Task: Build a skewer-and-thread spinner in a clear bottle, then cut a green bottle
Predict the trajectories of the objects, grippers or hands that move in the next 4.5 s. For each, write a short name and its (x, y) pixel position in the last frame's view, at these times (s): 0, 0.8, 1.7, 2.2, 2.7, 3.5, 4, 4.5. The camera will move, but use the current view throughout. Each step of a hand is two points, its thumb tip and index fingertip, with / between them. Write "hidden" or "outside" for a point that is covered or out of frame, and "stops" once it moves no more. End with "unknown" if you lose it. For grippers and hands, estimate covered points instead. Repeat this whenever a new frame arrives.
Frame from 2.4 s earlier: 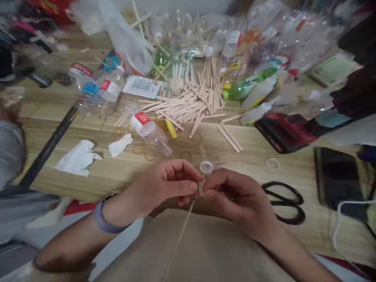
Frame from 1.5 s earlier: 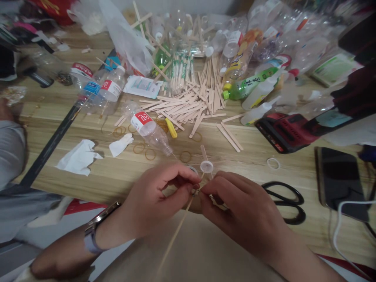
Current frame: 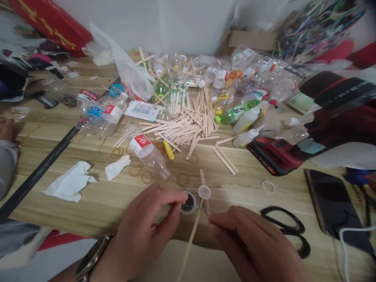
wooden skewer with white cap rotor: (196, 223) (180, 222) (189, 186) (197, 187) (195, 207) (202, 210) (198, 204) (188, 209)
short green thread: (194, 207) (196, 213) (222, 188) (204, 192) hidden hidden (201, 185) (190, 194)
left hand: (176, 205)/(189, 200) (195, 212)/(176, 216) (206, 196)/(195, 196) (200, 192)/(191, 190) (205, 200)/(185, 196) (190, 209)/(185, 206) (195, 178)/(193, 174) (192, 188)/(190, 198)
right hand: (218, 223)/(210, 229) (213, 220)/(202, 233) (246, 196)/(238, 205) (223, 194)/(222, 202) (232, 215)/(241, 243) (221, 241)/(226, 253) (209, 206)/(205, 216) (201, 210)/(191, 217)

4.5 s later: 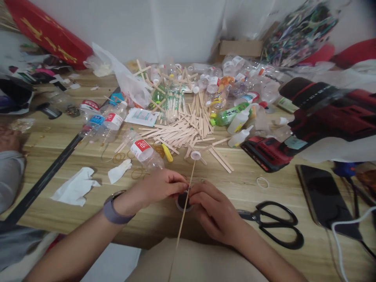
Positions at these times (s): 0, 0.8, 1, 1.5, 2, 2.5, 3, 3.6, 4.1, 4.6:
wooden skewer with white cap rotor: (186, 205) (186, 202) (186, 198) (201, 197) (200, 195) (183, 181) (194, 188) (196, 185) (186, 182) (174, 171)
short green thread: (188, 191) (190, 192) (190, 192) (196, 188) (201, 185) (195, 169) hidden hidden (189, 164) (180, 158)
left hand: (189, 186)/(188, 195) (192, 190)/(188, 192) (193, 189)/(189, 190) (202, 182)/(199, 184) (205, 186)/(203, 191) (199, 175)/(196, 176) (210, 176)/(207, 182) (203, 178)/(197, 180) (190, 169)/(187, 172) (180, 160)/(177, 161)
right hand: (198, 206)/(188, 211) (201, 206)/(198, 216) (204, 195)/(202, 209) (210, 198)/(203, 211) (217, 197)/(215, 212) (218, 177)/(217, 172) (197, 183)/(200, 191) (193, 184)/(197, 193) (190, 206)/(185, 212) (241, 157)/(243, 143)

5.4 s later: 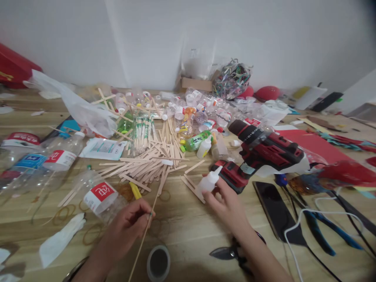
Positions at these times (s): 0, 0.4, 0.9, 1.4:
wooden skewer with white cap rotor: (150, 216) (146, 220) (147, 235) (152, 232)
short green thread: (152, 211) (149, 212) (153, 217) (157, 218)
glue bottle with yellow-green label: (208, 183) (246, 261) (225, 235) (206, 214)
right hand: (204, 188)/(203, 180) (251, 268)/(227, 237) (222, 240)/(224, 222) (204, 224)/(206, 199)

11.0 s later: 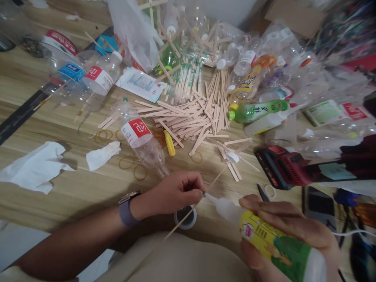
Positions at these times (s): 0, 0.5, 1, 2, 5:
glue bottle with yellow-green label: hidden hidden (282, 216) (257, 188) (280, 222)

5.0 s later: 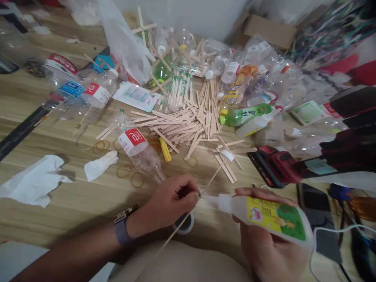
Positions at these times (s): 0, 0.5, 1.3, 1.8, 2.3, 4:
wooden skewer with white cap rotor: (194, 204) (195, 200) (196, 200) (208, 208) (210, 214) (209, 217)
short green thread: (200, 195) (198, 192) (199, 192) (210, 203) (212, 208) (212, 210)
glue bottle with yellow-green label: (267, 217) (269, 215) (273, 214) (295, 241) (306, 258) (319, 259)
left hand: (195, 195)/(194, 200) (198, 192)/(194, 195) (196, 192)/(194, 196) (201, 201)/(201, 208) (203, 206)/(203, 216) (202, 206)/(204, 216)
right hand: (249, 218)/(255, 197) (241, 221)/(255, 197) (246, 216)/(259, 194) (257, 232)/(276, 212) (267, 263)/(278, 223) (271, 258)/(289, 222)

